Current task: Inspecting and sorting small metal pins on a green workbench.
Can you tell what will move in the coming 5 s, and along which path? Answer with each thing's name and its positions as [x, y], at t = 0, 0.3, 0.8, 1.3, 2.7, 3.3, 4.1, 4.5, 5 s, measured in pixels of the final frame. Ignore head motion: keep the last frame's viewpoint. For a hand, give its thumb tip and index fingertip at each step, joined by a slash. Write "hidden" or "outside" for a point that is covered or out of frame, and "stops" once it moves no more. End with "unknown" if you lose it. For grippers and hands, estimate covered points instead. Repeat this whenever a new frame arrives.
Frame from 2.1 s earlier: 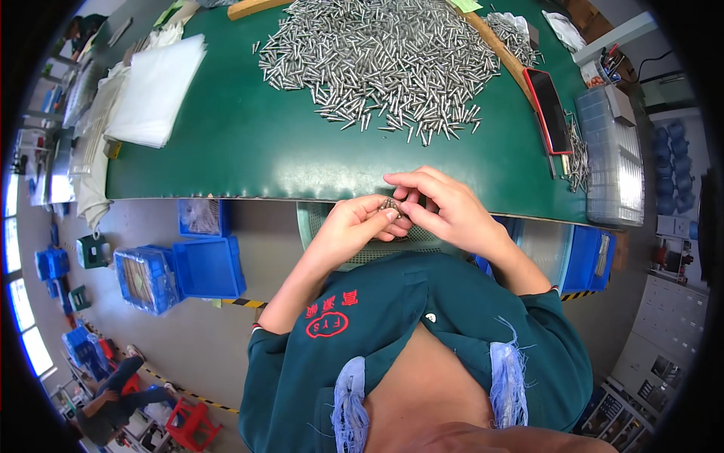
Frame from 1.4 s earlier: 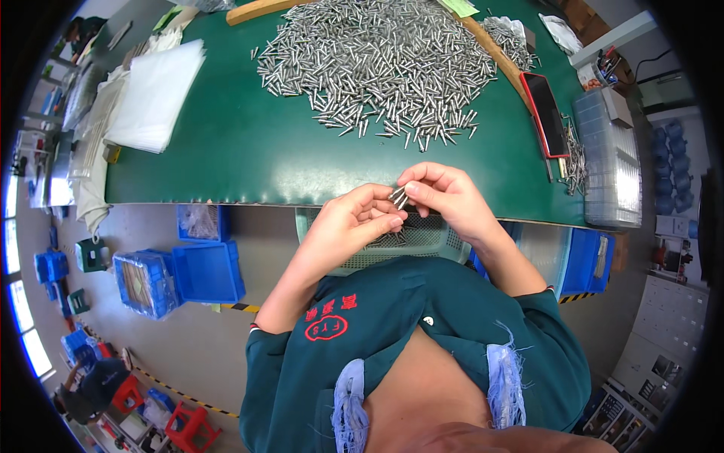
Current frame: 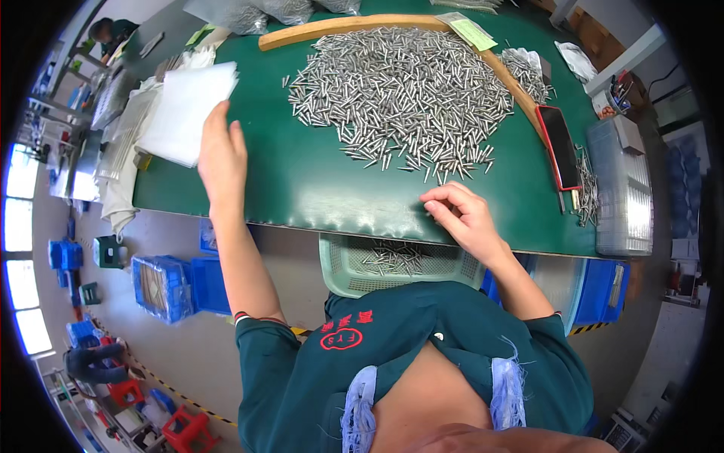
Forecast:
left hand: [237, 124]/[227, 105] [337, 115]/[304, 79] [398, 130]/[371, 82] [392, 148]/[383, 110] [326, 243]/[317, 230] [324, 250]/[313, 236] [331, 230]/[328, 215] [387, 208]/[384, 198] [373, 204]/[363, 191]
right hand: [428, 207]/[423, 199] [438, 192]/[445, 153] [413, 209]/[425, 143] [413, 179]/[427, 121] [457, 244]/[455, 235] [446, 250]/[447, 247] [403, 202]/[396, 184] [414, 210]/[410, 204] [405, 224]/[408, 212]

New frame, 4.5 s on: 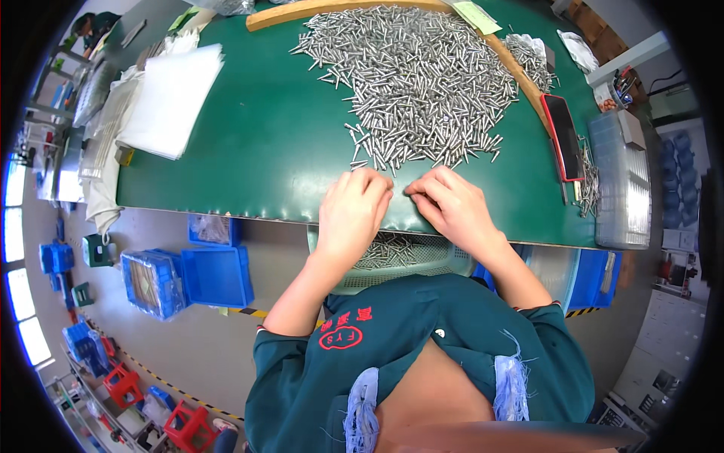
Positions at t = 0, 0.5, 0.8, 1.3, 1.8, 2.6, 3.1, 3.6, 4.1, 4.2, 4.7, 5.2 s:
small bunch of metal pins: hidden [372, 186] [393, 185] [403, 198] [397, 204] [408, 233] [409, 220] [403, 212] [402, 215] [402, 214] [431, 203] hidden
left hand: [388, 196]/[385, 185] [373, 191]/[362, 178] [380, 179]/[383, 166] [390, 209]/[391, 196] [380, 221]/[380, 207] [404, 237]/[422, 239] [404, 224]/[420, 214] [403, 217]/[413, 214] [402, 217]/[409, 208] [401, 217]/[406, 208] [374, 197]/[387, 183] [373, 177]/[370, 156]
right hand: [417, 198]/[413, 192] [407, 213]/[411, 200] [402, 207]/[402, 194] [411, 213]/[403, 181] [398, 217]/[398, 195] [422, 243]/[403, 218] [422, 227]/[407, 192] [420, 218]/[412, 170] [413, 220]/[405, 198] [412, 215]/[407, 202] [433, 190]/[418, 196] [415, 198]/[414, 184]

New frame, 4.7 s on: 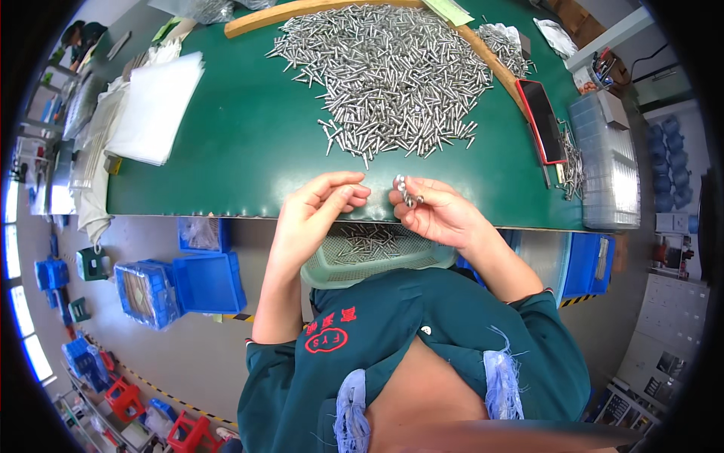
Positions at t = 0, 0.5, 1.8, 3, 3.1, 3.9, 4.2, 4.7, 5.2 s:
small bunch of metal pins: hidden hidden [381, 195] [376, 208] [377, 208] [385, 230] [388, 225] [386, 212] [387, 209]
left hand: [348, 190]/[360, 176] [348, 172]/[343, 152] [362, 212]/[364, 200] [367, 221]/[366, 208] [368, 222]/[367, 209] [379, 226]/[400, 234] [387, 233]/[405, 231] [382, 217]/[400, 212] [385, 213]/[400, 219]
right hand: [407, 180]/[393, 187] [390, 190]/[388, 176] [399, 202]/[405, 193] [389, 219]/[390, 205] [389, 220]/[390, 206] [398, 241]/[392, 229] [398, 232]/[381, 207] [400, 215]/[384, 179] [397, 212]/[382, 190]

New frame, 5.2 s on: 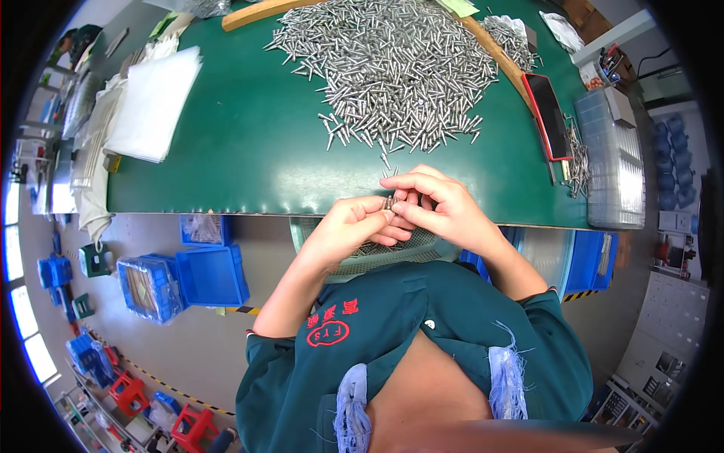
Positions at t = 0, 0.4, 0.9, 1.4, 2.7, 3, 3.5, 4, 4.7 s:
small bunch of metal pins: [390, 205] [393, 197] [411, 198] [382, 198] hidden hidden hidden hidden hidden
small bunch of metal pins: hidden hidden hidden hidden hidden hidden [389, 172] [390, 176] [400, 190]
left hand: [388, 209]/[403, 214] [387, 204]/[404, 202] [361, 187]/[376, 176] [379, 208]/[389, 198] [352, 183]/[363, 171] [346, 179]/[355, 165] [380, 169]/[385, 153] [380, 183]/[379, 164] [380, 221]/[390, 220]
right hand: [400, 208]/[385, 185] [402, 194]/[390, 174] [415, 183]/[398, 174] [387, 199]/[384, 186] [535, 36]/[529, 32] [477, 92]/[466, 78] [406, 186]/[406, 175] [399, 195]/[401, 175] [396, 197]/[396, 183]

